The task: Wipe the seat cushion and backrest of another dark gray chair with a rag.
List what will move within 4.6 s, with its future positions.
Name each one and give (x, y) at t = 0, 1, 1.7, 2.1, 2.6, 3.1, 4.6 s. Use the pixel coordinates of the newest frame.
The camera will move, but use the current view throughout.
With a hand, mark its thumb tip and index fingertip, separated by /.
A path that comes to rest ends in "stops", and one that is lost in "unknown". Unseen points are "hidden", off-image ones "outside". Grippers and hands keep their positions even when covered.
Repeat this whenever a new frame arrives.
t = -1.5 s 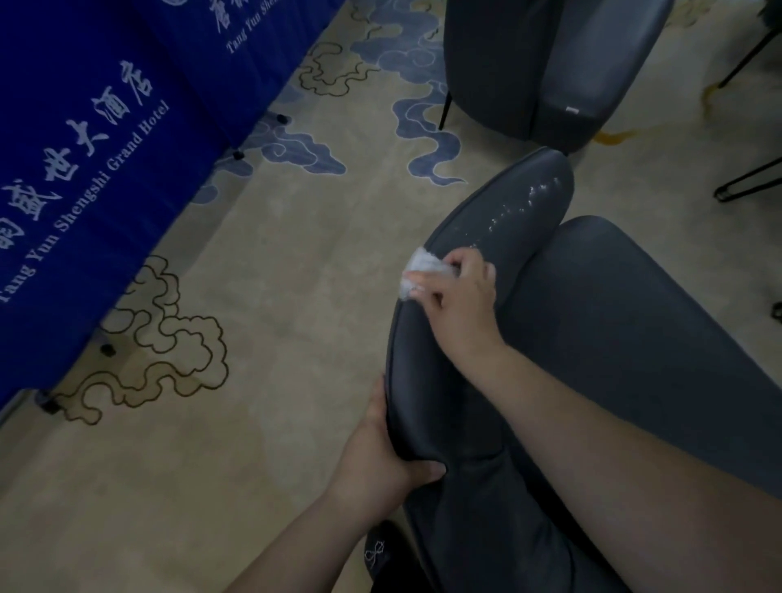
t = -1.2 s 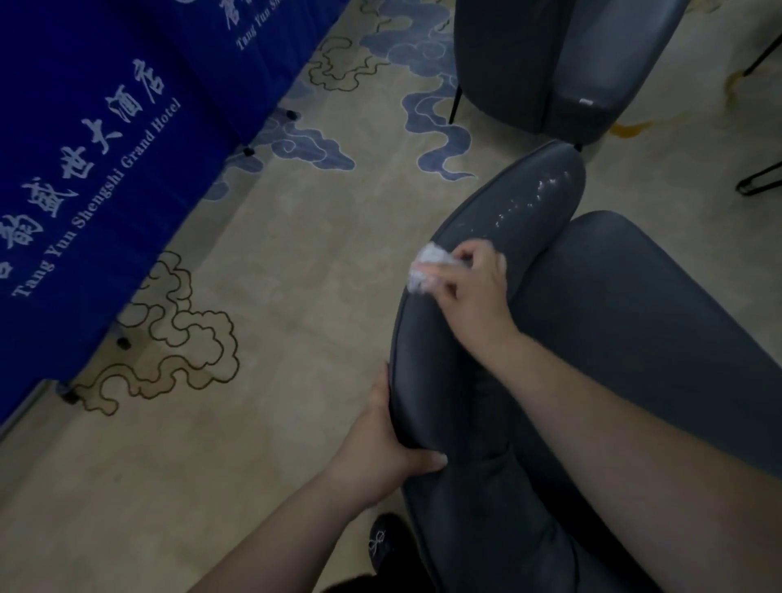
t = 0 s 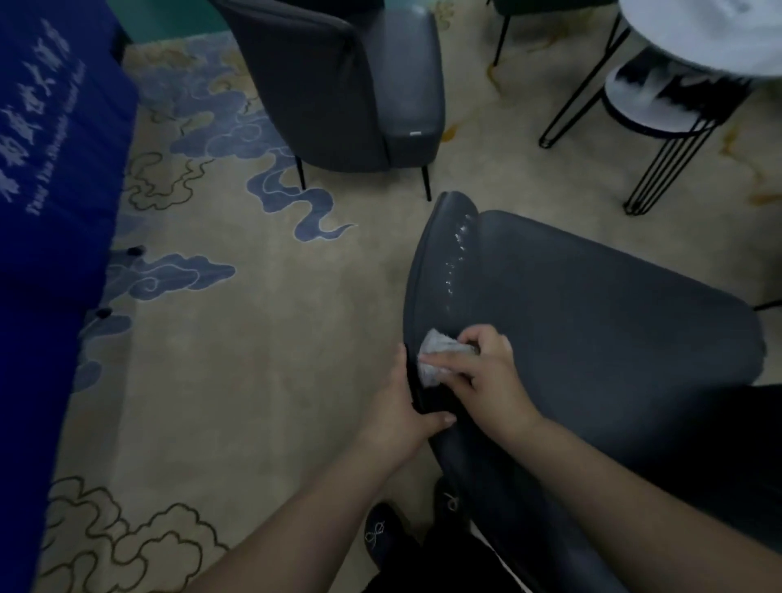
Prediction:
light gray rag: (441, 356) (440, 254) (462, 204) (455, 224) (454, 200) (447, 203) (495, 268)
left hand: (458, 417)/(415, 339) (456, 358)/(404, 267) (451, 358)/(399, 271) (449, 362)/(399, 273) (448, 358)/(400, 268) (450, 358)/(403, 270) (348, 314)/(338, 297)
right hand: (440, 371)/(421, 355) (433, 268)/(423, 248) (463, 210)/(459, 189) (450, 234)/(449, 208) (450, 206)/(446, 190) (441, 208)/(437, 195) (486, 277)/(492, 243)

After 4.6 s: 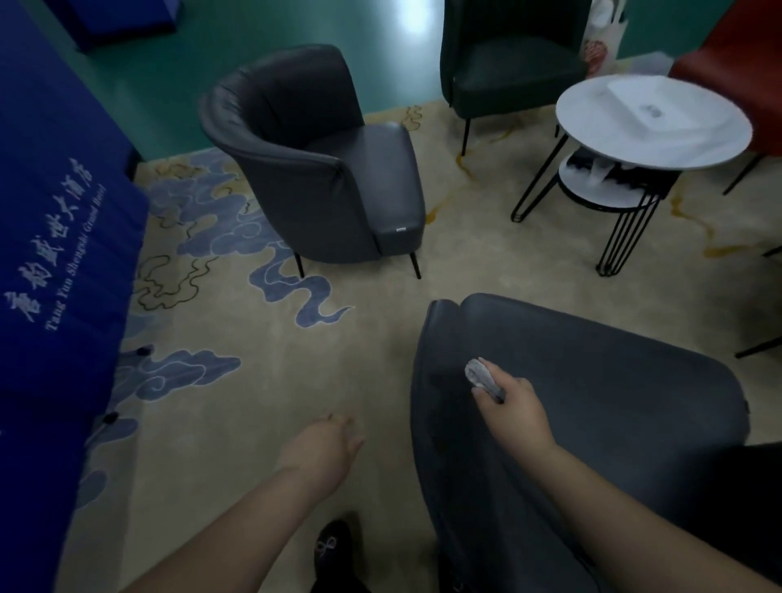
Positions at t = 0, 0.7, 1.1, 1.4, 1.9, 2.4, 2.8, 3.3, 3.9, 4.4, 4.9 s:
light gray rag: (484, 379) (375, 296) (361, 216) (362, 179) (418, 150) (512, 145) (560, 130) (600, 103) (661, 81) (673, 82) (659, 93)
left hand: (361, 431)/(350, 412) (224, 328)/(226, 334) (248, 224)/(248, 231) (259, 193)/(263, 195) (331, 122)/(328, 133) (419, 115)/(419, 123) (469, 105)/(474, 106) (529, 80)/(540, 77) (584, 66)/(593, 65) (609, 68)/(618, 66) (616, 79)/(633, 74)
right hand: (478, 388)/(479, 356) (366, 302)/(372, 286) (352, 219)/(356, 209) (353, 181)/(356, 172) (408, 150)/(419, 146) (502, 144)/(514, 141) (551, 129)/(566, 125) (589, 101)/(607, 101) (656, 76)/(672, 78) (672, 79)/(690, 77) (654, 88)/(679, 93)

